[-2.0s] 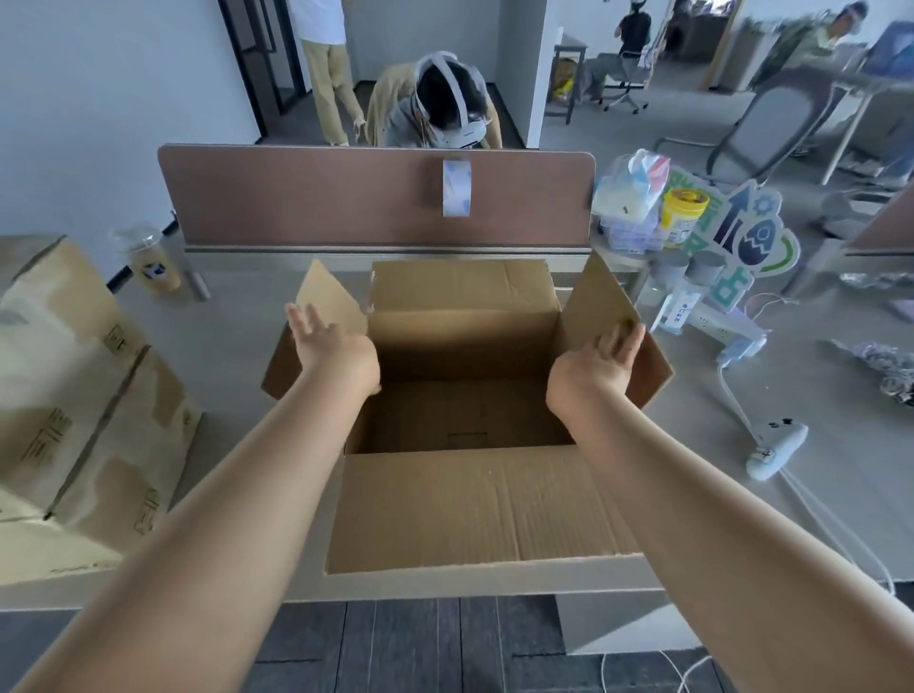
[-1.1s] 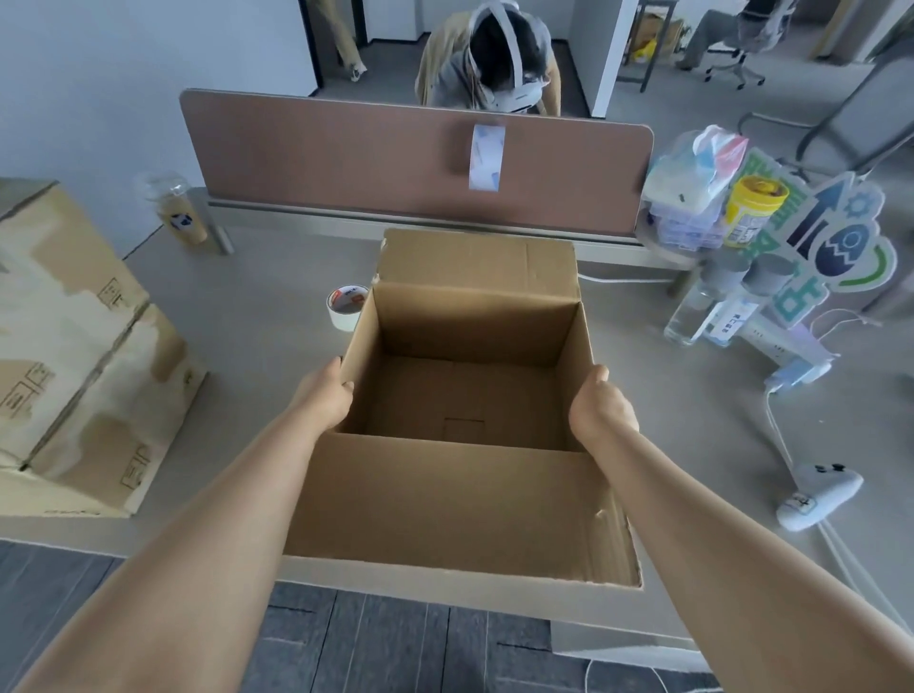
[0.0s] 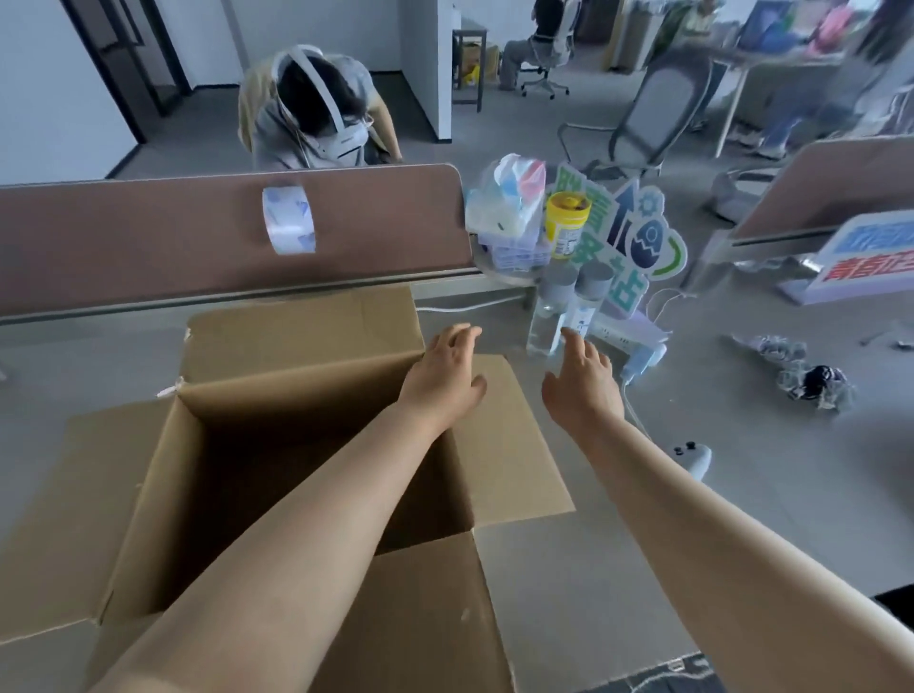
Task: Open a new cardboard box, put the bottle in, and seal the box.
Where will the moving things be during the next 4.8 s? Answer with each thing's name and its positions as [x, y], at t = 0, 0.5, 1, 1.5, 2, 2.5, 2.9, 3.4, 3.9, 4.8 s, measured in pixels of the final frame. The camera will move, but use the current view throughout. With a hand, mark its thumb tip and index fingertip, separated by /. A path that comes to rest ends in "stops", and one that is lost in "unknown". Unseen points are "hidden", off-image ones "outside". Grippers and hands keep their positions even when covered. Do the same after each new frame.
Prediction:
brown PICO cardboard box: [293, 493] [293, 493] [293, 493] [293, 493] [293, 493] [293, 493] [293, 493] [293, 493] [322, 500] [325, 510]
clear bottle with grey cap: [550, 310] [550, 310] [558, 313] [560, 317] [310, 436] [281, 499] [273, 514] [266, 524] stops
clear bottle with grey cap: [584, 304] [584, 304] [586, 303] [602, 308] [370, 406] [376, 473] [375, 494] [329, 515] stops
left hand: [485, 369]/[476, 318] [556, 339]/[521, 301] [572, 328]/[547, 303] [582, 315]/[562, 288] [331, 415]/[321, 397] [302, 475]/[251, 454] [298, 487]/[254, 469] [277, 472]/[241, 442] [153, 613]/[112, 610] [145, 649]/[127, 603]
right hand: [560, 376]/[569, 328] [593, 334]/[617, 302] [574, 319]/[587, 297] [581, 300]/[587, 294] [338, 387]/[351, 389] [348, 467]/[381, 454] [353, 481]/[379, 477] [363, 445]/[372, 415] [411, 550]/[452, 502] [417, 580]/[450, 548]

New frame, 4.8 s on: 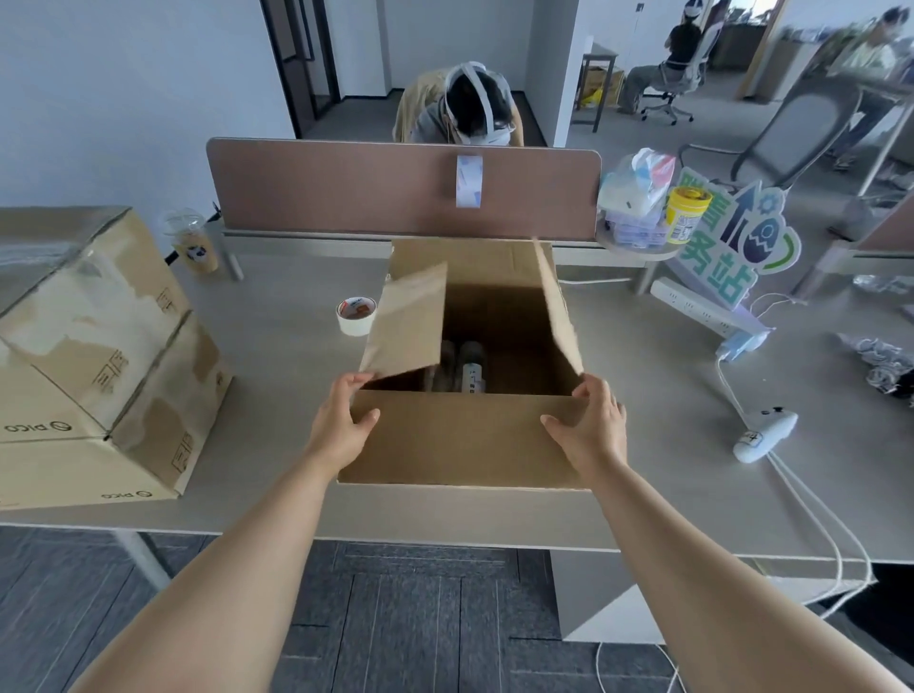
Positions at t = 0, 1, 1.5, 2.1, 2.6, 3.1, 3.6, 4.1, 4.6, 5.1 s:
brown PICO cardboard box: [471, 379] [470, 362] [468, 359] [469, 351] [476, 367] [477, 351] [477, 342] stops
tape roll with red and white core: [357, 316] [357, 316] [357, 316] [357, 316] [357, 316] [357, 316] [361, 320] [390, 252] [473, 285] [512, 282]
small white oval cutter: hidden hidden hidden hidden hidden [377, 290] [377, 290] [404, 234] [487, 284] [557, 274]
left hand: [375, 411]/[369, 381] [372, 343]/[372, 352] [387, 312]/[362, 292] [385, 265]/[399, 270] [398, 304]/[399, 289] [372, 315]/[372, 321] [363, 340]/[364, 330] [395, 268]/[376, 255] [466, 298]/[454, 274] [508, 268]/[491, 255]
right hand: [547, 412]/[574, 394] [568, 360]/[599, 343] [467, 318]/[483, 288] [475, 302]/[505, 271] [458, 297]/[476, 310] [448, 300]/[469, 279] [451, 292]/[472, 272] [456, 294]/[470, 276] [469, 294]/[508, 257] [547, 271]/[543, 278]

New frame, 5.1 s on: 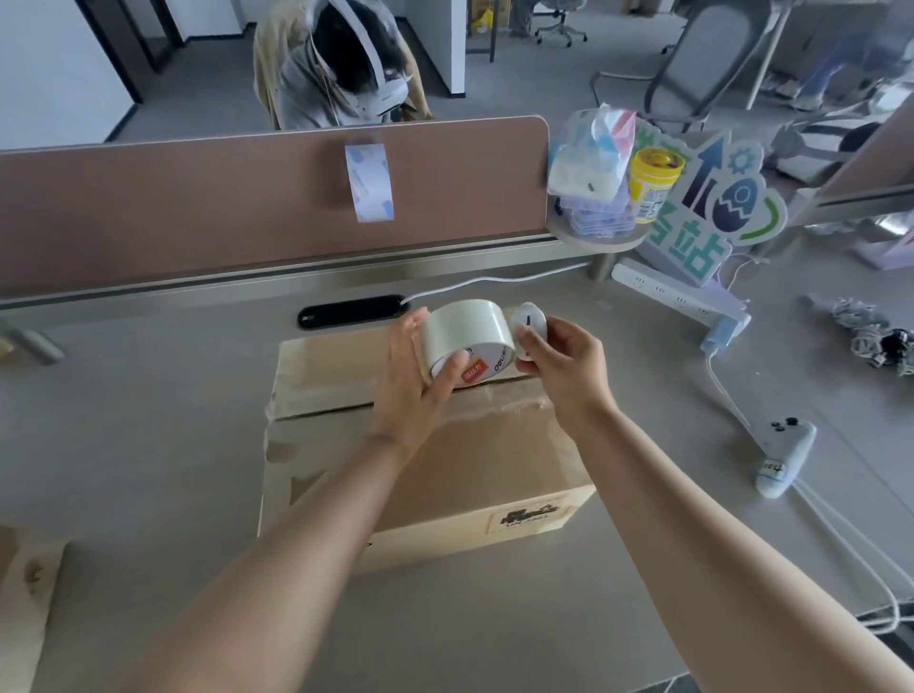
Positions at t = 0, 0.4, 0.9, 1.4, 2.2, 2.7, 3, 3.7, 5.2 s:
tape roll with red and white core: [467, 343] [504, 356] [506, 360] [489, 368] [491, 370] [493, 369] [492, 367] [499, 369] [400, 385]
small white oval cutter: [528, 323] [555, 350] [593, 359] [597, 361] [569, 385] [566, 379] [573, 396] [539, 343] [493, 344]
left hand: [464, 348]/[430, 313] [513, 391]/[480, 317] [490, 388]/[496, 317] [470, 375]/[488, 325] [478, 385]/[460, 329] [476, 378]/[461, 338] [477, 374]/[463, 329] [488, 397]/[473, 333] [375, 398]/[378, 336]
right hand: [517, 328]/[512, 336] [538, 357]/[536, 346] [594, 360]/[590, 345] [594, 360]/[592, 348] [560, 397]/[558, 390] [545, 382]/[557, 400] [550, 397]/[561, 417] [539, 366]/[524, 362] [492, 376]/[487, 364]

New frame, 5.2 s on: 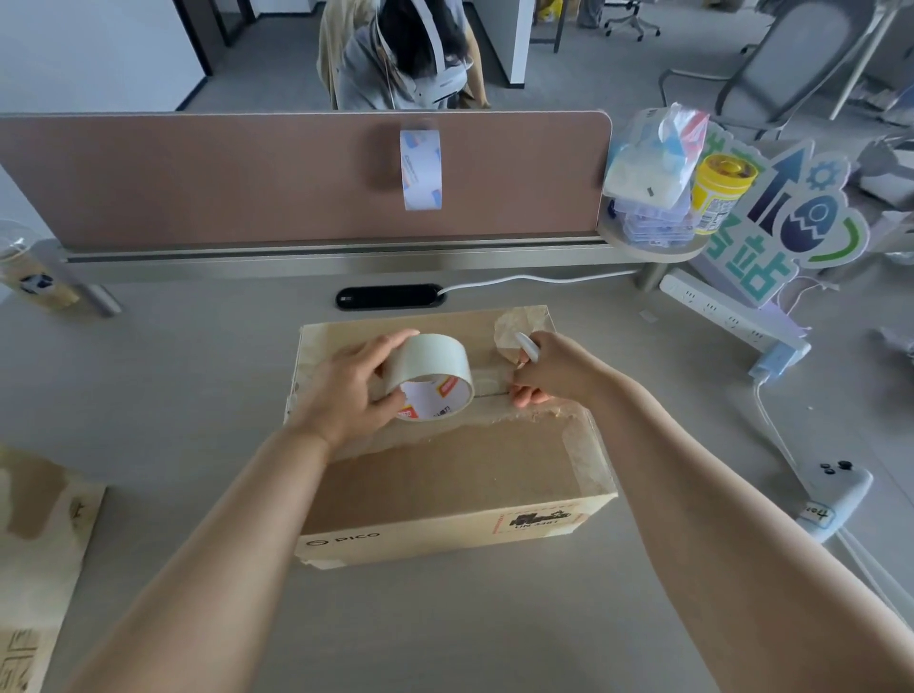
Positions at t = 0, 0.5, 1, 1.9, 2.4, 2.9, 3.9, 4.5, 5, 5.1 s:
tape roll with red and white core: [428, 377] [434, 376] [396, 382] [354, 386] [339, 390] [286, 398] [226, 409] [206, 410] [166, 453] [171, 455]
small white oval cutter: [527, 346] [483, 345] [484, 350] [427, 357] [394, 361] [387, 362] [342, 362] [305, 367] stops
left hand: [403, 388]/[412, 325] [429, 419]/[413, 345] [373, 407]/[362, 386] [330, 409]/[328, 382] [326, 402]/[314, 373] [250, 359]/[250, 400] [202, 357]/[176, 402] [187, 367]/[174, 405] [161, 413]/[143, 450] [165, 419]/[151, 454]
right hand: [522, 379]/[518, 366] [472, 390]/[466, 366] [469, 398]/[473, 369] [426, 413]/[422, 386] [387, 423]/[378, 387] [383, 418]/[381, 387] [340, 421]/[343, 387] [300, 426]/[303, 392] [290, 433]/[296, 394] [291, 431]/[295, 393]

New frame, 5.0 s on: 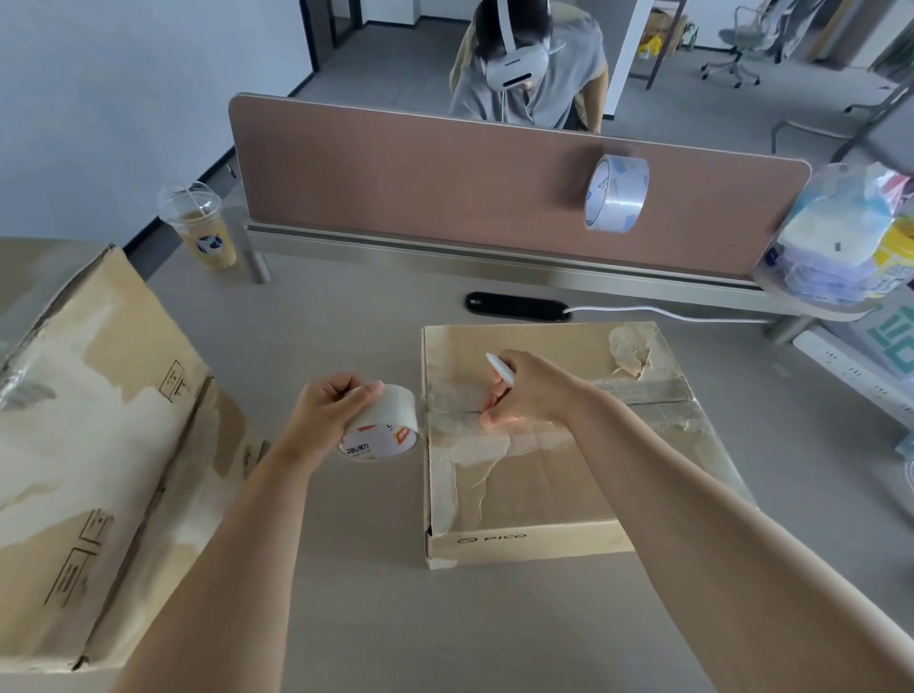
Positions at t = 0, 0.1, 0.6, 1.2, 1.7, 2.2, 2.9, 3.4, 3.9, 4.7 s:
brown PICO cardboard box: [568, 440] [568, 440] [625, 440] [642, 442] stops
tape roll with red and white core: [378, 423] [380, 426] [474, 456] [503, 476] [491, 495] [478, 516] [459, 521] [458, 519] [424, 470] [435, 397]
small white oval cutter: [500, 369] [500, 368] [533, 382] [591, 380] [592, 396] [586, 396] [509, 484] [491, 444] [474, 405] [475, 382]
left hand: [382, 385]/[357, 416] [382, 391]/[360, 421] [476, 420]/[466, 449] [518, 453]/[528, 462] [518, 470]/[494, 483] [499, 481]/[496, 481] [497, 492]/[488, 494] [490, 483]/[481, 495] [444, 424]/[436, 442] [464, 378]/[441, 306]
right hand: [481, 425]/[490, 389] [481, 424]/[490, 388] [530, 437]/[530, 408] [572, 384]/[567, 405] [579, 394]/[577, 398] [592, 408]/[575, 388] [503, 503]/[521, 497] [508, 468]/[512, 456] [480, 404]/[480, 429] [517, 332]/[511, 317]

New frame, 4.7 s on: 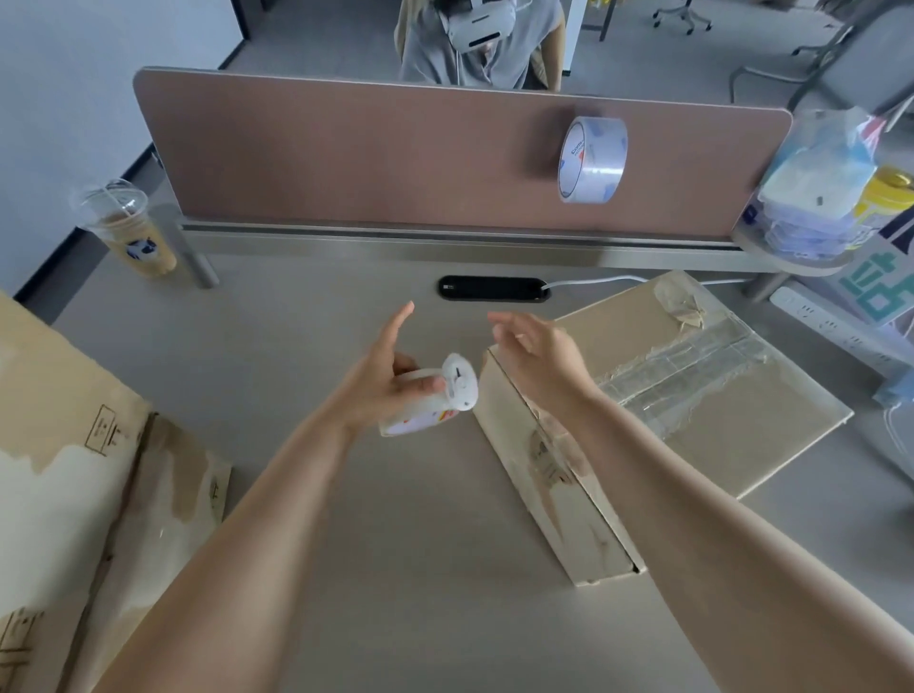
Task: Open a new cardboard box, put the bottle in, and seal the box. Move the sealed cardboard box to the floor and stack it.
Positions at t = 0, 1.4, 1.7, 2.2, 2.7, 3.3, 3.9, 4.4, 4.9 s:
brown PICO cardboard box: [650, 417] [644, 434] [649, 440] [652, 456] [637, 560] outside hidden hidden hidden
tape roll with red and white core: [417, 403] [389, 356] [389, 356] [389, 356] [389, 356] [389, 356] hidden hidden hidden
small white oval cutter: [458, 381] [429, 350] [429, 350] [429, 350] [429, 350] [429, 350] hidden hidden hidden
left hand: [447, 381]/[413, 302] [470, 400]/[486, 422] [458, 435]/[454, 440] [527, 403]/[480, 428] [477, 525]/[418, 548] outside unknown
right hand: [499, 325]/[491, 308] [526, 336]/[531, 304] [552, 374]/[570, 334] [695, 389]/[758, 362] [678, 465]/[720, 444] outside outside unknown

